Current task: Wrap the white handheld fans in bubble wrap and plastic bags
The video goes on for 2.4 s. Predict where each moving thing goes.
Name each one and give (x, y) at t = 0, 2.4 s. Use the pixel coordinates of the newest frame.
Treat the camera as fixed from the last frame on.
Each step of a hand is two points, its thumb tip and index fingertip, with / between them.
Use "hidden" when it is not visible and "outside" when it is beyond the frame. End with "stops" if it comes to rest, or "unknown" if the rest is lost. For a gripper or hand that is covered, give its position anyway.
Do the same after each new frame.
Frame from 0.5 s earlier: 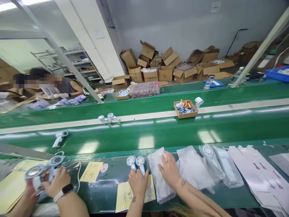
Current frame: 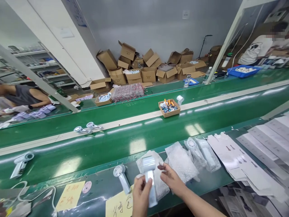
white handheld fan: (149, 178) outside
bubble wrap bag: (181, 162) (225, 169)
left hand: (151, 179)/(151, 178) (230, 194)/(233, 201)
right hand: (159, 174)/(157, 166) outside/(233, 200)

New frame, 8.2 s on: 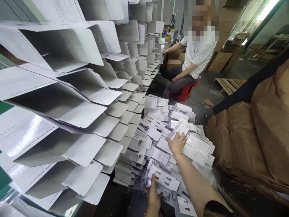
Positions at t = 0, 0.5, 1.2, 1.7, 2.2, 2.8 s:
white printed fan box: hidden (175, 163) (163, 158) (161, 169) stops
white printed fan box: (195, 154) (195, 154) (195, 154) (195, 154) (189, 148) (193, 149)
right hand: (169, 137)/(179, 132) (178, 173)/(179, 165) (170, 173)/(168, 158) (192, 153)/(194, 138) (189, 156)/(186, 142) (198, 147)/(200, 138)

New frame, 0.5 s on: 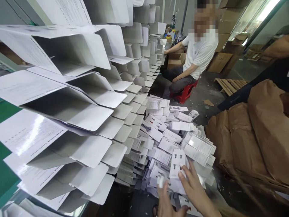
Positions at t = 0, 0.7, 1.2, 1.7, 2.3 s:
white printed fan box: (177, 164) (165, 160) (163, 170) stops
white printed fan box: (196, 155) (196, 155) (196, 155) (191, 149) (194, 151)
left hand: (175, 196)/(161, 179) (159, 165)/(155, 157) (176, 203)/(180, 185) unknown
right hand: (180, 174)/(181, 166) (172, 174)/(170, 159) (193, 154)/(195, 140) (191, 157)/(187, 143) (199, 148)/(200, 139)

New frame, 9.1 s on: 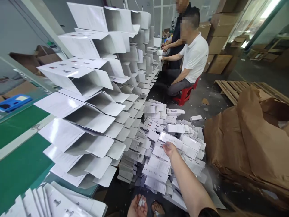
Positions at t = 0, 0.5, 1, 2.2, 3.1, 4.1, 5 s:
right hand: (168, 141)/(168, 142) (173, 142)/(175, 141) unknown

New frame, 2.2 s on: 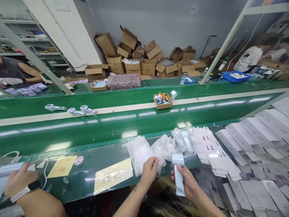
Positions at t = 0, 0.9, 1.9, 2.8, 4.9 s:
white handheld fan: (179, 174) (203, 193) outside outside hidden
bubble wrap bag: (159, 152) (175, 160) (175, 168) (201, 193) hidden
left hand: (158, 159)/(160, 161) (176, 163)/(176, 167) (183, 203)/(188, 204) outside (172, 196)/(171, 199)
right hand: (177, 164)/(174, 165) (198, 187)/(191, 180) (194, 203)/(188, 191) outside (219, 198)/(215, 194)

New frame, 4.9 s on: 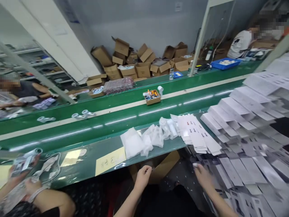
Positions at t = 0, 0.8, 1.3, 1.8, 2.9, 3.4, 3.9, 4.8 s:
crumpled bubble wrap bag: (157, 136) (151, 141) (157, 147) (146, 147) (110, 173) (101, 162) (137, 148) (103, 134)
crumpled bubble wrap bag: (147, 142) (147, 142) (147, 142) (147, 142) (147, 142) (150, 138) (149, 135) (134, 137)
left hand: (152, 168)/(152, 172) (146, 150)/(148, 149) (147, 156)/(149, 157) (136, 158)/(138, 156) (102, 169)/(106, 168) (91, 163)/(93, 160) (135, 157)/(137, 154) (95, 137)/(93, 134)
right hand: (194, 168)/(193, 166) (153, 152)/(152, 152) (158, 131)/(160, 132) unknown

